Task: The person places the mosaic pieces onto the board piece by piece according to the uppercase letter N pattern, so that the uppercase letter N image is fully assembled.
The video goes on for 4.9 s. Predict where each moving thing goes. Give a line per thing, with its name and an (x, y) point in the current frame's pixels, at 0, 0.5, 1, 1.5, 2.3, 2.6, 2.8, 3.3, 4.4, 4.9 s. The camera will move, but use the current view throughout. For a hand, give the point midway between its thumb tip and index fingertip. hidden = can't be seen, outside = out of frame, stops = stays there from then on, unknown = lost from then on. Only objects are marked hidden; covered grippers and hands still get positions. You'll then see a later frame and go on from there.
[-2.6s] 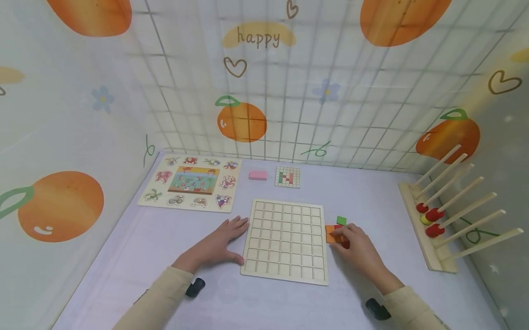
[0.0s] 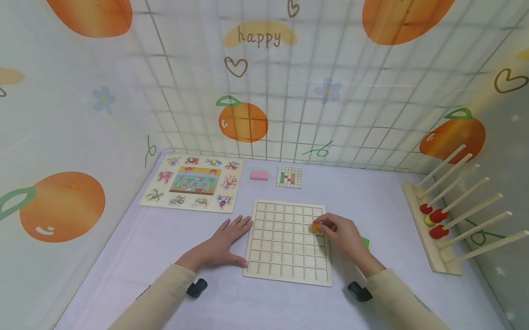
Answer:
orange square mosaic tile: (315, 228) (302, 226) stops
right hand: (314, 225) (301, 225) (296, 227) (296, 228) (294, 228) (295, 228) (296, 228) (304, 230) (328, 228) (329, 229)

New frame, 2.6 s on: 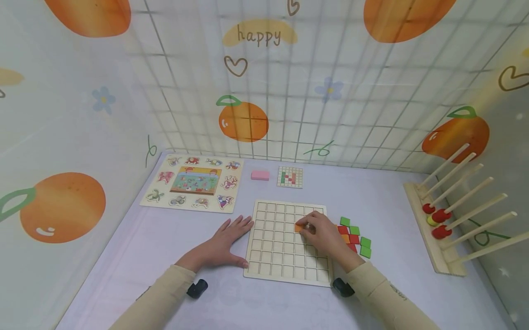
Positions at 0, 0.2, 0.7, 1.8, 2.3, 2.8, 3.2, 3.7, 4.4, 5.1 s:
orange square mosaic tile: hidden hidden hidden (333, 229) (333, 229) (333, 229) (334, 230) (324, 232) (305, 238) (299, 239)
right hand: (296, 228) (296, 229) (305, 230) (329, 228) (330, 229) (330, 230) (331, 229) (323, 231) (303, 237) (298, 240)

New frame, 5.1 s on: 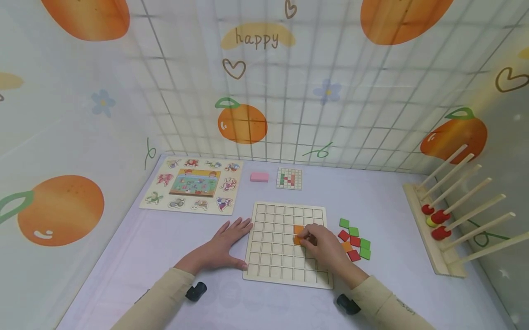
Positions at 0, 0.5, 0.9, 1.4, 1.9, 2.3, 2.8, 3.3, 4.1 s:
orange square mosaic tile: (347, 247) (347, 247) (347, 247) (347, 247) (346, 246) (346, 246) (345, 246) (345, 245) (336, 244)
right hand: (297, 242) (296, 241) (296, 242) (297, 242) (306, 243) (327, 242) (342, 245) (340, 245) (331, 246)

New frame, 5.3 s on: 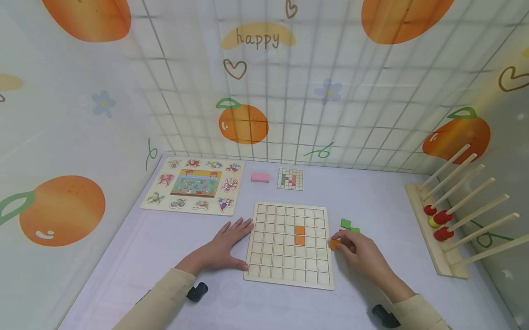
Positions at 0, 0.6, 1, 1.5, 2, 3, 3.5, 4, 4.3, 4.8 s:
orange square mosaic tile: (334, 244) (316, 247) (305, 250) (299, 251) stops
right hand: (332, 242) (315, 246) (303, 250) (298, 253) (298, 253) (299, 253) (315, 254) (342, 254) (349, 256) (346, 255)

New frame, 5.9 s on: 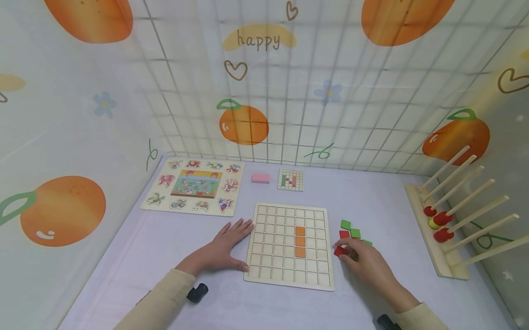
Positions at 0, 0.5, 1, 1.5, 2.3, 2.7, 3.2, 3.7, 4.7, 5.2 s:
red square mosaic tile: (340, 251) (337, 249) (323, 253) (308, 261) (300, 264) stops
right hand: (336, 251) (335, 249) (321, 253) (307, 260) (300, 265) (299, 265) (299, 266) (301, 265) (331, 245) (341, 236)

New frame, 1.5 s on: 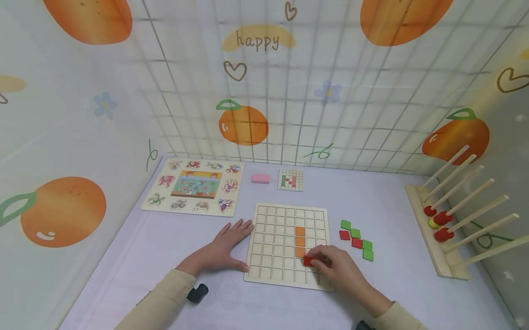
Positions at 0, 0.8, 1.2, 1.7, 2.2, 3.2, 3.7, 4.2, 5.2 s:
right hand: (307, 261) (300, 265) (299, 265) (299, 266) (301, 265) (331, 245) (341, 236) (336, 239) (334, 242)

